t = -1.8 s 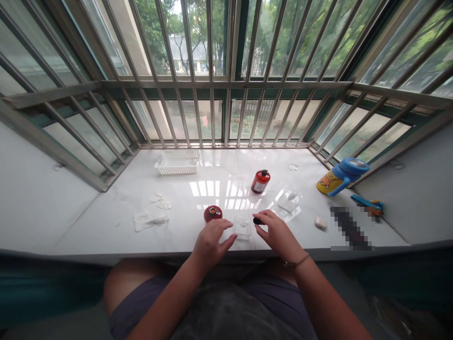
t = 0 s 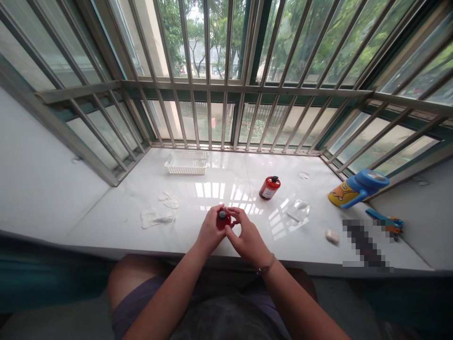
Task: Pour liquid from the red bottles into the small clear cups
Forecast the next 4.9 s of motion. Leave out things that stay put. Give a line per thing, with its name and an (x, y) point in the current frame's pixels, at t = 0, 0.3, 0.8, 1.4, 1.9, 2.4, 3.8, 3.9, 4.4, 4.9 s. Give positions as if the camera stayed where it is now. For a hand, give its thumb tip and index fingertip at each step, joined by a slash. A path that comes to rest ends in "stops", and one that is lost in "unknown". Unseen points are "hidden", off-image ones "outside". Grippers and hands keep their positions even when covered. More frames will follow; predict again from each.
white tissue piece: (164, 219) (164, 219) (164, 219) (164, 219) (164, 219) (168, 218) (266, 231) (265, 229) (256, 231) (253, 232)
left hand: (231, 224)/(224, 207) (230, 224)/(224, 207) (231, 224)/(224, 207) (228, 225)/(224, 207) (210, 231)/(196, 200) (162, 220)/(167, 215) (249, 247)/(253, 230) (248, 247)/(253, 230) (250, 242)/(250, 221) (248, 242)/(250, 223)
right hand: (229, 227)/(229, 210) (230, 228)/(232, 213) (226, 235)/(230, 217) (222, 239)/(227, 222) (235, 249)/(238, 234) (241, 251)/(240, 242) (268, 235)/(269, 228) (266, 234)/(266, 227) (253, 233)/(254, 228) (254, 241)/(261, 231)

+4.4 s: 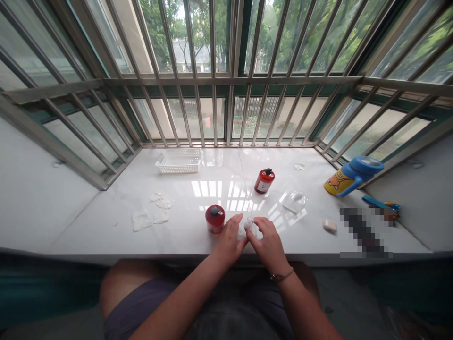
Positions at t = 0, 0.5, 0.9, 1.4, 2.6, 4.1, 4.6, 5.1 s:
red bottle: (215, 219) (215, 219) (215, 219) (215, 219) (215, 219) (254, 209) (268, 209) (268, 209)
black bottle cap: (214, 212) (214, 212) (214, 212) (214, 212) (214, 212) (256, 202) (272, 201) (272, 201)
small clear square container: (244, 231) (246, 233) (246, 232) (246, 232) (246, 232) (299, 221) stops
small clear square container: (293, 202) (293, 202) (293, 202) (293, 202) (293, 202) (293, 202) (293, 201) (287, 177)
white tissue piece: (251, 226) (248, 227) (247, 227) (248, 227) (248, 226) (301, 215) stops
left hand: (245, 237)/(244, 216) (243, 238)/(244, 219) (248, 238)/(243, 217) (247, 239)/(243, 217) (247, 238)/(244, 219) (260, 221)/(252, 200) (263, 192)/(252, 180) (268, 187)/(260, 173)
right hand: (248, 228)/(248, 223) (248, 236)/(255, 226) (254, 237)/(261, 228) (256, 238)/(263, 231) (248, 230)/(255, 223) (305, 207)/(313, 201) (297, 194)/(296, 192) (290, 170)/(288, 168)

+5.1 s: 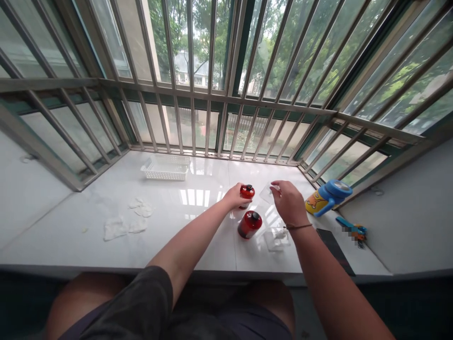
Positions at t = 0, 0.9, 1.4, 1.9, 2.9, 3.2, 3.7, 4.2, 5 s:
red bottle: (249, 225) (248, 223) (243, 196) stops
red bottle: (246, 195) (167, 222) (172, 222) stops
black bottle cap: (255, 216) (249, 198) (246, 188) stops
black bottle cap: (248, 188) (166, 216) (169, 214) (170, 214) (170, 215) (172, 215) stops
small clear square container: (269, 195) (219, 232) (219, 232) (219, 232) (218, 235) stops
small white tissue wad: (276, 214) (276, 214) (276, 214) (276, 214) (218, 228) stops
left hand: (251, 202)/(246, 188) (178, 230)/(164, 203) (183, 220)/(176, 210) (183, 220)/(176, 210) (180, 222)/(177, 210) (179, 217)/(179, 211) stops
right hand: (272, 188)/(271, 185) (239, 224)/(245, 213) (235, 196)/(252, 186) (264, 261)/(270, 247) (216, 230)/(218, 223) stops

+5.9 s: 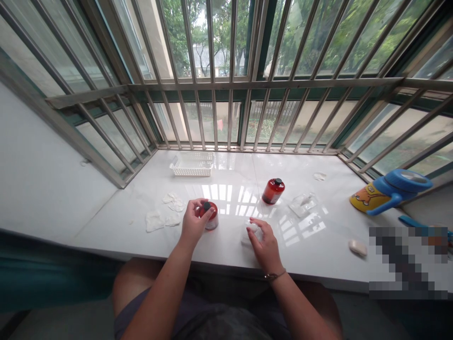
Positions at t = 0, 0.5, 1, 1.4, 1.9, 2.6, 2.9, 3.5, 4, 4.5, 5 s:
black bottle cap: (206, 206) (207, 205) (188, 205) (155, 220) stops
small white tissue wad: (253, 227) (253, 227) (253, 227) (254, 228) (253, 234) (253, 234) (251, 234) (251, 236) (250, 235) stops
left hand: (212, 209)/(204, 204) (212, 208)/(204, 206) (191, 208)/(185, 204) (159, 220)/(155, 217) (222, 230)/(227, 225) (253, 240)/(258, 234) (256, 243)/(248, 233) (252, 247)/(247, 232) (253, 250)/(251, 230) (252, 248)/(248, 232) (253, 240)/(252, 230)
right hand: (250, 230)/(251, 223) (250, 230)/(251, 223) (250, 230)/(251, 223) (250, 231)/(252, 223) (246, 240)/(251, 226) (246, 244)/(259, 223) stops

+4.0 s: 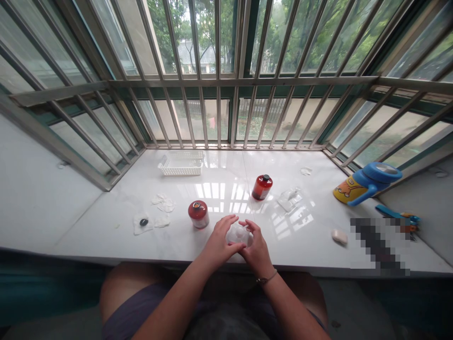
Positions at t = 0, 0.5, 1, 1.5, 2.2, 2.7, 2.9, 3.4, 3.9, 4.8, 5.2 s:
red bottle: (198, 214) (198, 214) (198, 214) (198, 214) (198, 214) (198, 214) (198, 214) (198, 214) (198, 214) (223, 244) (246, 273)
small clear square container: (239, 236) (239, 236) (242, 236) (243, 238) (241, 237) (240, 238) (239, 238) (239, 237) (239, 237) (239, 230) (238, 226)
small white tissue wad: (239, 231) (239, 231) (240, 229) (239, 226) (194, 215) (166, 203) (167, 203) (163, 203) stops
left hand: (242, 247)/(240, 226) (241, 245)/(237, 228) (242, 236)/(241, 227) (241, 232)/(242, 223) (190, 219)/(195, 206) (162, 205)/(168, 199) (165, 204)/(170, 196) (195, 214)/(195, 200) (203, 223)/(188, 196) (234, 266)/(226, 224) (252, 317)/(251, 244)
right hand: (232, 243)/(246, 222) (233, 242)/(246, 222) (234, 242)/(246, 223) (233, 241)/(246, 223) (233, 243)/(245, 223) (232, 243)/(245, 223) (233, 242)/(244, 223) (233, 242)/(243, 224) (233, 242)/(243, 223) (232, 269)/(244, 236) (233, 293)/(240, 245)

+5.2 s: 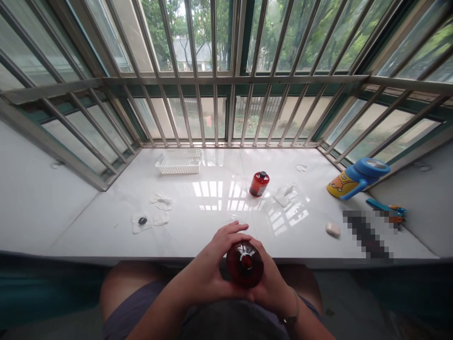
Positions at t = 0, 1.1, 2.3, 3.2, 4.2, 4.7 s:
red bottle: (245, 264) (261, 241) (258, 235) stops
small clear square container: (237, 220) (227, 236) (229, 244) (232, 244) stops
left hand: (252, 304)/(250, 237) (233, 250)/(228, 221) (240, 261)/(231, 230) (244, 262)/(235, 231) stops
right hand: (233, 284)/(239, 239) (257, 249)/(263, 228) (265, 240)/(255, 221) (271, 238)/(255, 219) stops

